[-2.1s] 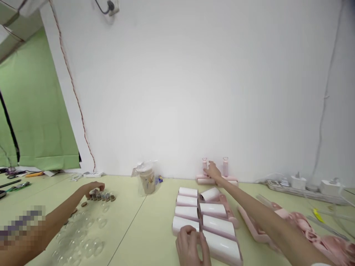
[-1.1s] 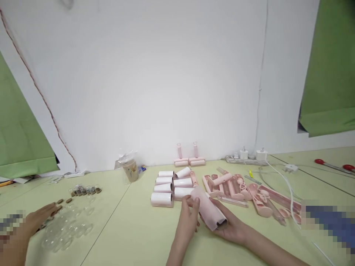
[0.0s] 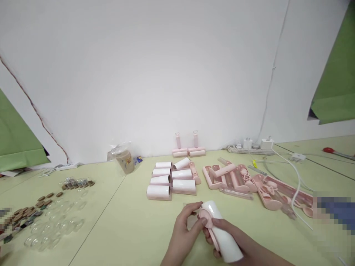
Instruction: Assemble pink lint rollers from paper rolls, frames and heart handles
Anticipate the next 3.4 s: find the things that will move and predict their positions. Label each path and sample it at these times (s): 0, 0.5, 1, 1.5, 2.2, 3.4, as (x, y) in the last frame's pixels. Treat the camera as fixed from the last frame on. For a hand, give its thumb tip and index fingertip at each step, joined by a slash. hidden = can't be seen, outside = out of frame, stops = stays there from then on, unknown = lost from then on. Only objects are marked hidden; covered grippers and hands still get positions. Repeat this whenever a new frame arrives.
white paper roll: (222, 232) (221, 243) (220, 238) (200, 190) (198, 193) (190, 202)
pink roller frame: (224, 171) (224, 171) (224, 171) (224, 171) (224, 171) (206, 217)
round pink end cap: (205, 217) (201, 211) (199, 212) hidden hidden hidden
round pink end cap: (214, 239) (213, 255) (210, 244) (208, 184) hidden hidden
left hand: (203, 217)/(201, 203) (196, 211)/(198, 209) (199, 211)/(200, 203) (193, 187)/(195, 182) (192, 192)/(198, 189) (179, 187)/(181, 185)
right hand: (207, 215)/(206, 226) (207, 227)/(205, 238) (209, 212)/(207, 231) (215, 196)/(205, 187) (212, 213)/(198, 202) (201, 189)/(192, 189)

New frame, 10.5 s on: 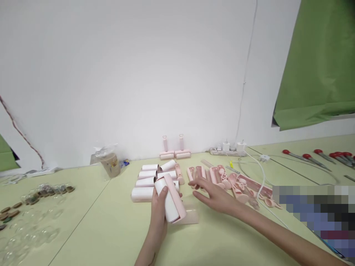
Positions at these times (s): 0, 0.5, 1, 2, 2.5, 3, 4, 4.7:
white paper roll: (167, 201) (160, 208) (156, 210) (167, 217) (166, 218) (168, 211) (187, 217) (196, 227)
translucent roller cover: (188, 217) (188, 217) (188, 217) (188, 217) (188, 217) (188, 217) (188, 221) (197, 230)
pink roller frame: (175, 197) (168, 203) (164, 204) (176, 214) (178, 217) (179, 209) (186, 208) (195, 217)
translucent pink handle tube: (212, 189) (210, 190) (208, 190) (193, 209) (197, 212) (196, 206) (184, 193) (194, 204)
left hand: (167, 185)/(165, 179) (159, 192)/(164, 190) (158, 191)/(163, 194) (172, 196)/(174, 201) (179, 203)/(172, 199) (174, 215)/(164, 184) (183, 225)/(178, 206) (188, 236)/(182, 209)
right hand: (195, 191)/(190, 186) (192, 179)/(193, 177) (205, 187)/(209, 186) (198, 212)/(190, 204) (193, 212)/(191, 218) (194, 204)/(195, 202) (182, 196)/(183, 199) (244, 184)/(240, 183)

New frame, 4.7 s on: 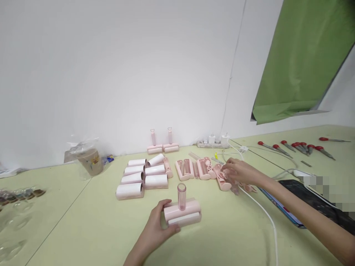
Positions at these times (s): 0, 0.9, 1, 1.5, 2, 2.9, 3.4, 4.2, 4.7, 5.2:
white paper roll: (184, 218) (188, 220) (188, 219) (187, 219) (188, 220) (190, 221) (190, 223) (190, 230) (191, 231) (186, 224)
translucent roller cover: (185, 222) (187, 225) (187, 224) (186, 222) (187, 222) (189, 223) (190, 227) (190, 236) (190, 235) (183, 218)
pink roller frame: (183, 209) (190, 211) (191, 210) (190, 210) (191, 213) (191, 213) (192, 214) (192, 219) (193, 221) (191, 217)
translucent pink handle tube: (182, 197) hidden hidden hidden (183, 198) hidden hidden (184, 199) (183, 190) (183, 181)
pink heart handle cap: hidden (177, 187) (178, 185) (180, 179) (182, 182) (183, 180) (183, 183) (186, 181) (186, 186) (183, 186)
left hand: (176, 228)/(170, 202) (193, 188)/(187, 197) (193, 189)/(186, 197) (194, 191)/(189, 191) (198, 197)/(193, 191) (180, 186)/(183, 205) unknown
right hand: (228, 174)/(223, 173) (179, 184)/(175, 183) (180, 184)/(173, 171) (179, 191)/(181, 181) (180, 190)/(175, 187) (172, 187)/(170, 201) (172, 192)/(176, 198) (176, 180)/(168, 193) (174, 192)/(174, 203) (173, 189)/(166, 192)

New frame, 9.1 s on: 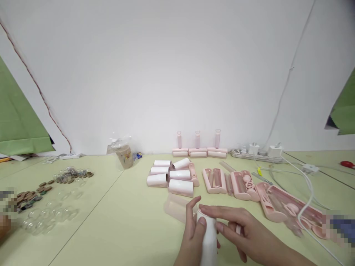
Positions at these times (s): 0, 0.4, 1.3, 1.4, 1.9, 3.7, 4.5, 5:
white paper roll: (209, 239) (206, 211) (205, 211) (206, 211) (190, 202) (187, 207) (202, 217) (218, 252)
pink roller frame: (194, 174) (194, 174) (194, 174) (194, 174) (194, 174) (200, 213) (215, 224) (229, 262)
round pink end cap: hidden hidden (215, 225) (218, 230) (196, 219) (194, 227) (204, 246) hidden
left hand: (204, 214)/(199, 200) (191, 192)/(201, 194) (191, 195)/(204, 193) (189, 191)/(201, 189) (181, 180)/(191, 184) (175, 183)/(181, 179) (224, 218)/(207, 191) outside/(226, 244)
right hand: (215, 223)/(201, 213) (232, 202)/(227, 184) (216, 235)/(205, 209) (213, 236)/(203, 214) (212, 217)/(204, 181) (191, 191)/(191, 187) (208, 198)/(209, 197) (238, 260)/(235, 262)

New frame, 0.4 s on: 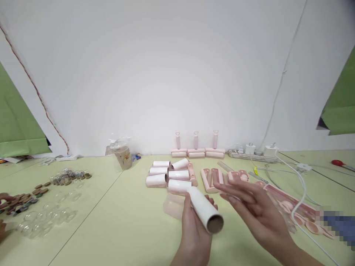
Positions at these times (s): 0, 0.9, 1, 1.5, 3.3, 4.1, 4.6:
white paper roll: (204, 209) (203, 210) (204, 209) (189, 201) (186, 206) (200, 216) (217, 250)
pink roller frame: (192, 174) (192, 174) (192, 174) (192, 174) (198, 211) (213, 221) (226, 258)
round pink end cap: hidden (213, 222) (216, 227) (194, 217) (192, 225) (203, 243) hidden
left hand: (189, 191)/(200, 193) (190, 194)/(202, 192) (187, 190)/(199, 188) (180, 179)/(190, 184) (174, 182)/(180, 178) (222, 214)/(205, 190) outside/(224, 241)
right hand: (229, 199)/(224, 182) (214, 231)/(204, 206) (211, 233)/(201, 212) (210, 214)/(202, 180) (189, 189)/(189, 186) (206, 196)/(207, 196) (235, 256)/(232, 258)

